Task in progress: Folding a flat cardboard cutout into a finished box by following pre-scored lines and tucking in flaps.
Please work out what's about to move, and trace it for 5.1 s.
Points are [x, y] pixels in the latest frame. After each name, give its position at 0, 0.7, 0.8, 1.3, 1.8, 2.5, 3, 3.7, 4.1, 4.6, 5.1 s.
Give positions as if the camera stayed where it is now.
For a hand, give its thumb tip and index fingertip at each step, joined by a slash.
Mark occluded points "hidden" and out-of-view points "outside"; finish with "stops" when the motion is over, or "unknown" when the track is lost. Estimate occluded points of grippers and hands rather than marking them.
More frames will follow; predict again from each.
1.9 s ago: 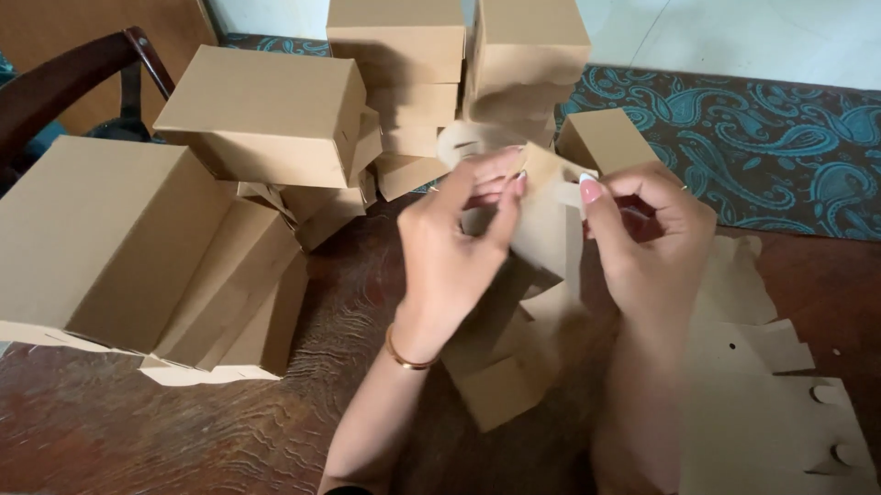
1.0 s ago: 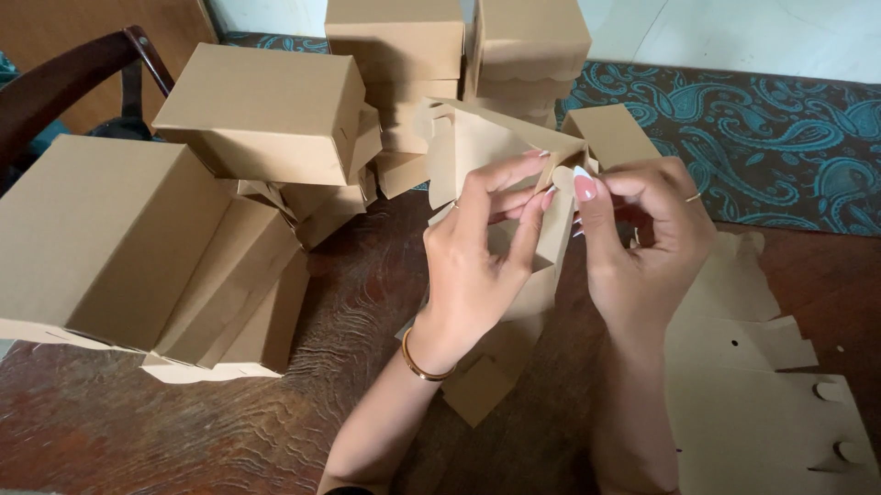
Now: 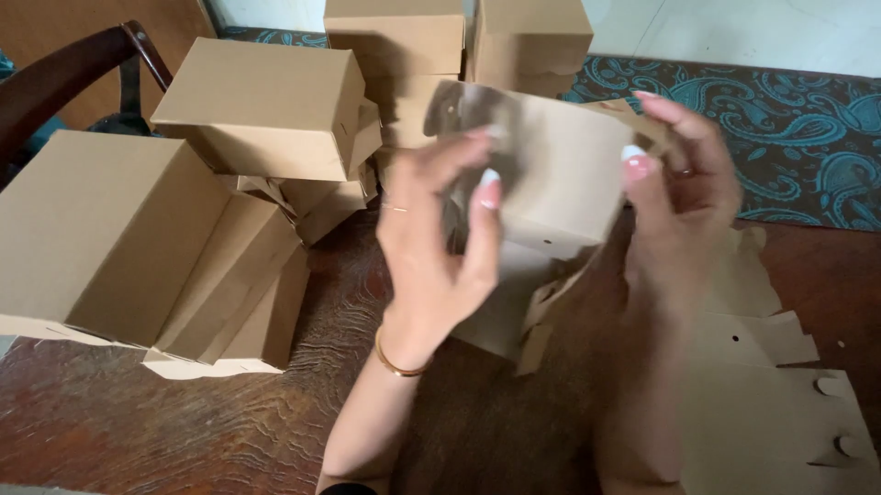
brown cardboard box cutout: [537, 220] [537, 212] [526, 212] [518, 240] [526, 268] [530, 248] [540, 234] [494, 176] [503, 157] [516, 143] [516, 168]
left hand: [484, 185]/[481, 146] [503, 180]/[461, 120] [512, 182]/[460, 126] [543, 227]/[538, 151] [552, 214]/[508, 188] [522, 189]/[509, 210] [541, 191]/[528, 183] [429, 151]/[405, 173] [379, 132]/[389, 167] [379, 140]/[399, 169] [353, 131]/[370, 93]
right hand: [630, 155]/[648, 107] [693, 128]/[721, 105] [698, 146]/[707, 136] [633, 160]/[620, 196] [594, 170]/[586, 168] [546, 199]/[539, 166] [551, 202]/[555, 161] [621, 201]/[707, 145] [612, 198]/[611, 165] [605, 191]/[650, 132] [621, 209]/[630, 207]

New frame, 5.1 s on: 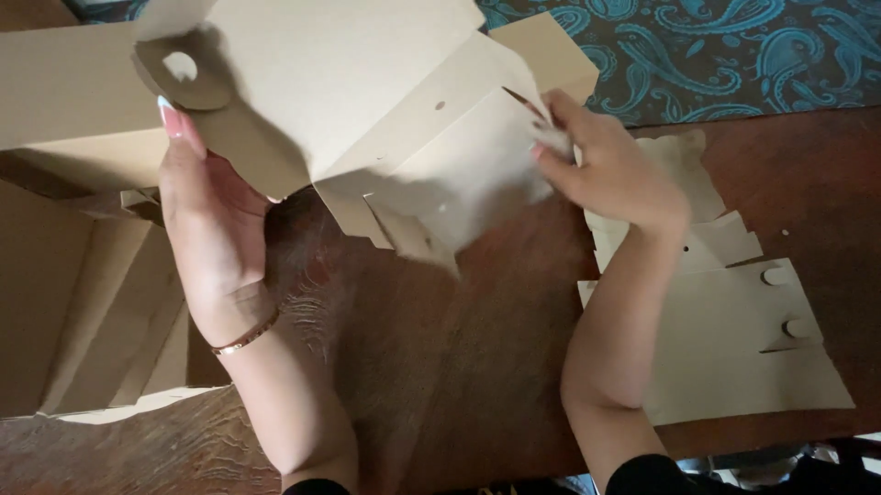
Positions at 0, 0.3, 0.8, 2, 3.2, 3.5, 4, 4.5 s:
brown cardboard box cutout: [399, 124] [441, 137] [483, 191] [401, 172] [409, 180] [396, 157] [383, 168] [403, 155]
left hand: [171, 122]/[197, 66] [267, 122]/[235, 85] [414, 143]/[440, 125] [446, 154]/[418, 136] [461, 181]/[416, 104] [447, 187]/[413, 101] [427, 161]/[416, 95] [448, 179]/[478, 123]
right hand: [532, 146]/[542, 141] [578, 128]/[563, 113] [563, 145]/[513, 115] [494, 154]/[509, 157] [467, 154]/[481, 163] [433, 157]/[468, 155] [429, 139]/[458, 145] [454, 111]/[475, 86]

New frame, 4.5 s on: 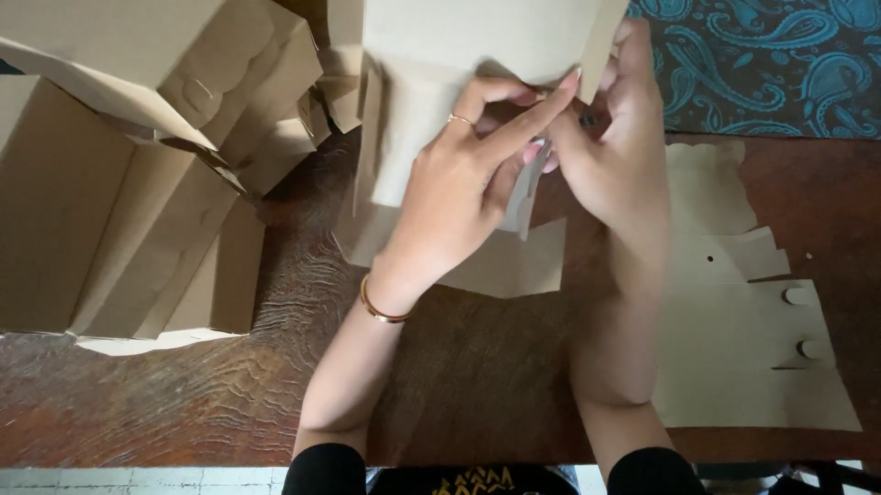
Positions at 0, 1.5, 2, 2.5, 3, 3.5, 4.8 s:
brown cardboard box cutout: [475, 117] [516, 142] [513, 141] [513, 125] [530, 127] [530, 124] [515, 107]
left hand: [509, 151]/[563, 91] [521, 196]/[493, 53] [490, 208]/[488, 150] [481, 117]/[465, 114] [482, 121]/[461, 135] [482, 115]/[460, 130] [478, 91]/[437, 15]
right hand: [543, 74]/[568, 51] [505, 82]/[526, 97] [581, 52]/[586, 111] [517, 124]/[490, 88] [515, 132]/[506, 168] [508, 134]/[516, 146] [513, 120]/[483, 142]

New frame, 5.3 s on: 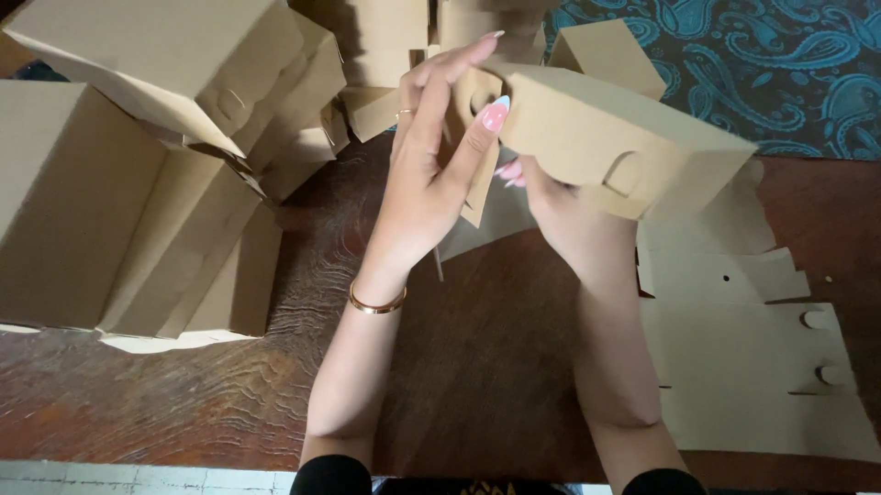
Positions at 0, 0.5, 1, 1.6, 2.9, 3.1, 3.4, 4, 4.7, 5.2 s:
brown cardboard box cutout: [551, 138] [569, 129] [550, 153] [545, 126] [513, 172] [493, 163] [466, 150] [485, 150] [491, 172] [497, 165]
left hand: [497, 115]/[488, 46] [545, 178]/[518, 60] [517, 174]/[482, 51] [520, 206]/[508, 70] [481, 116]/[473, 37] [513, 123]/[499, 70] [490, 106]/[462, 97] [479, 99]/[472, 78] [495, 129]/[501, 81] [498, 135]/[506, 86]
right hand: [526, 143]/[508, 166] [570, 90]/[542, 122] [578, 75]/[609, 137] [575, 74]/[568, 129] [563, 101]/[564, 112] [549, 111]/[565, 108] [508, 108]/[535, 125] [534, 92]/[560, 109] [538, 89]/[551, 126] [538, 98]/[549, 136]

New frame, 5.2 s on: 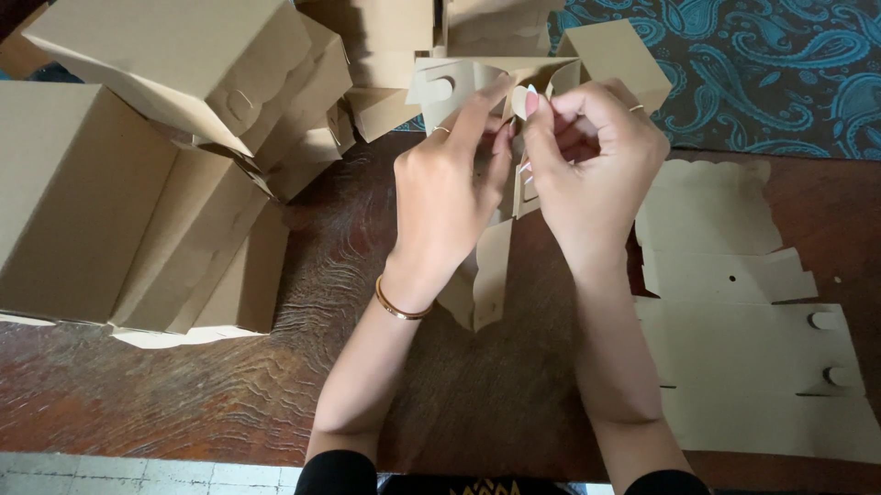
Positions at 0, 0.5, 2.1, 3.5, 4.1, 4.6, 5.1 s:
brown cardboard box cutout: [498, 165] [496, 145] [498, 154] [531, 181] [471, 101] [515, 134] [511, 154]
left hand: [500, 135]/[507, 86] [504, 118]/[489, 94] [513, 140]/[536, 95] [447, 113]/[398, 25] [496, 121]/[401, 20] [526, 174]/[488, 78] [511, 204]/[482, 162]
right hand: [540, 97]/[550, 135] [516, 99]/[529, 140] [532, 114]/[569, 28] [683, 67]/[643, 19] [488, 155]/[508, 65] [625, 68]/[605, 69] [624, 73]/[601, 72]

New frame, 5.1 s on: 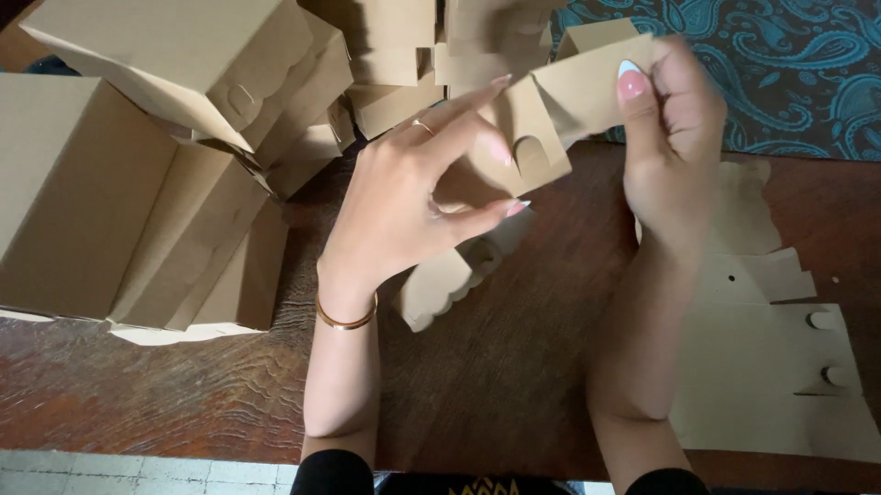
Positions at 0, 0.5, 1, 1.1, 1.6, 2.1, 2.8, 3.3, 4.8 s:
brown cardboard box cutout: [516, 151] [501, 157] [505, 150] [507, 150] [510, 150] [513, 150] [506, 143] [506, 157] [491, 149]
left hand: [515, 201]/[487, 159] [492, 120]/[493, 91] [495, 111]/[502, 89] [505, 113]/[506, 89] [517, 114]/[521, 84] [528, 121]/[530, 89] [523, 114]/[469, 44] [506, 112]/[517, 40] [347, 97]/[372, 59]
right hand: [631, 70]/[607, 69] [542, 92]/[519, 65] [544, 89]/[526, 71] [550, 88]/[534, 68] [554, 102]/[546, 69] [559, 105]/[560, 82] [550, 104]/[551, 77] [558, 107]/[551, 91] [652, 71]/[648, 78]

